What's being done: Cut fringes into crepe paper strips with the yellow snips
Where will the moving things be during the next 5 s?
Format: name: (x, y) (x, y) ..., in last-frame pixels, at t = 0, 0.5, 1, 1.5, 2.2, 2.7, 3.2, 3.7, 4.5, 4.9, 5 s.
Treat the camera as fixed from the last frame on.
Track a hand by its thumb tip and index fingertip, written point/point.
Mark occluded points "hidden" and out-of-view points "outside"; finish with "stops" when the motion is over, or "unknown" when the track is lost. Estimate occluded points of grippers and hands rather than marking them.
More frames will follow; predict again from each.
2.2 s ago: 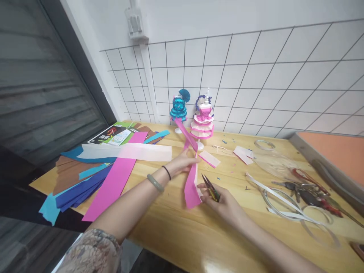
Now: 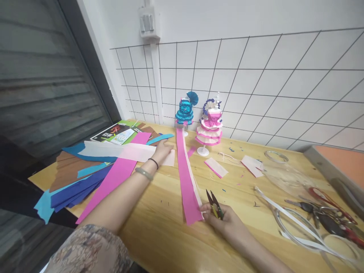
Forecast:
pink crepe paper strip with cream edge: (185, 171) (192, 170) (192, 166) (191, 168) (189, 164) (188, 165) (191, 162) stops
yellow snips: (216, 206) (235, 197) (237, 193) (232, 194) (222, 199) (219, 203) stops
left hand: (177, 146)/(172, 141) (199, 183)/(206, 211) (206, 176)/(206, 174) (209, 188)/(204, 181) (208, 184)/(203, 175) (207, 185)/(204, 173) (209, 188)/(207, 182) (209, 187)/(206, 180) (211, 189)/(208, 184) stops
right hand: (202, 213)/(200, 213) (219, 200)/(216, 198) (222, 194)/(220, 189) (218, 193)/(219, 189) (224, 192)/(214, 194) (220, 194)/(213, 205) stops

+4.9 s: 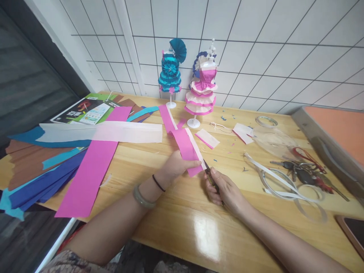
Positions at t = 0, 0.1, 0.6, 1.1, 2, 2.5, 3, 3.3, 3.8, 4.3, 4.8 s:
pink crepe paper strip with cream edge: (181, 137) (181, 137) (182, 137) (181, 137) (182, 138) (186, 142) (186, 143) (186, 144) stops
left hand: (202, 163)/(199, 157) (203, 164)/(199, 157) (203, 163)/(199, 157) (202, 163)/(199, 157) (203, 163)/(201, 157) (208, 170)/(206, 163) (209, 173)/(207, 165) (209, 172)/(208, 163) (210, 172)/(207, 156) (203, 158)/(204, 157) (203, 161)/(200, 155)
right hand: (212, 169)/(206, 180) (212, 169)/(206, 180) (211, 168)/(207, 180) (210, 168)/(208, 180) (212, 168)/(206, 180) (214, 168)/(214, 191) (215, 167)/(216, 190) (215, 166)/(216, 190) (214, 167)/(214, 185) stops

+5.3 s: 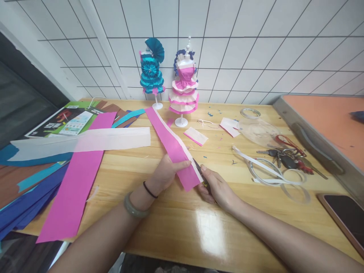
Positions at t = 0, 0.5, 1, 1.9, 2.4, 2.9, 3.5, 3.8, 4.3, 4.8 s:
left hand: (192, 162)/(190, 150) (194, 165)/(192, 157) (194, 165)/(192, 156) (191, 160)/(189, 151) stops

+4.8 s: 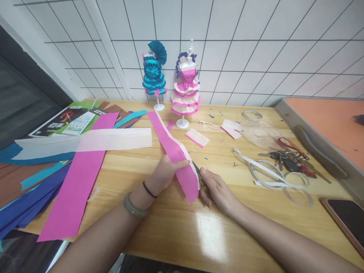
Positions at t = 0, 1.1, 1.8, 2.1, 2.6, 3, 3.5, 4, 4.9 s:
pink crepe paper strip with cream edge: (176, 152) (169, 148) (170, 149) (172, 151) (178, 155) (179, 156) stops
left hand: (190, 161)/(188, 152) (183, 152)/(179, 149) (182, 153)/(180, 149) (185, 155)/(183, 152) (193, 163)/(190, 159) (195, 164)/(191, 158) stops

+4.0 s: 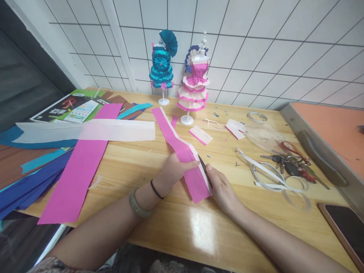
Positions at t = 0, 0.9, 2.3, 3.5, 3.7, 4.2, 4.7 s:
pink crepe paper strip with cream edge: (184, 152) (184, 153) (181, 151) (179, 150) (182, 151) (181, 152) (170, 146)
yellow snips: (206, 173) (205, 172) (205, 172) (204, 172) (205, 172) (209, 172) (217, 169)
left hand: (200, 162)/(196, 156) (200, 162)/(197, 155) (195, 155)/(191, 150) (192, 152)/(189, 144) (194, 155)/(192, 149) (194, 155)/(191, 148) (174, 137)/(175, 135)
right hand: (207, 165)/(203, 179) (205, 165)/(201, 178) (206, 165)/(198, 178) (206, 165)/(203, 183) (205, 165)/(198, 178) (211, 160)/(201, 170) (219, 155)/(209, 161)

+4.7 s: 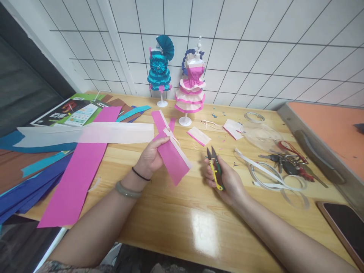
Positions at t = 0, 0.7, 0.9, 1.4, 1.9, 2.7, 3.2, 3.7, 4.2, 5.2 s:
pink crepe paper strip with cream edge: (168, 147) (178, 153) (182, 154) (184, 156) stops
yellow snips: (215, 169) (204, 177) (205, 176) (204, 175) (204, 175) (205, 173) (204, 172) (203, 171) (205, 173) (204, 175)
left hand: (172, 138)/(173, 136) (191, 155)/(188, 152) (195, 159)/(191, 155) (197, 163)/(194, 157) (198, 163)/(194, 157) (198, 164)/(195, 160) (198, 165)/(195, 159) (199, 164)/(196, 158) (200, 166)/(196, 154) (197, 160)/(191, 154)
right hand: (216, 155)/(207, 162) (204, 167)/(198, 180) (204, 167)/(200, 180) (204, 167)/(201, 179) (204, 166)/(200, 177) (205, 165)/(197, 175) (204, 165)/(198, 176) (203, 165)/(198, 176) (206, 165)/(206, 181) (204, 167)/(200, 179)

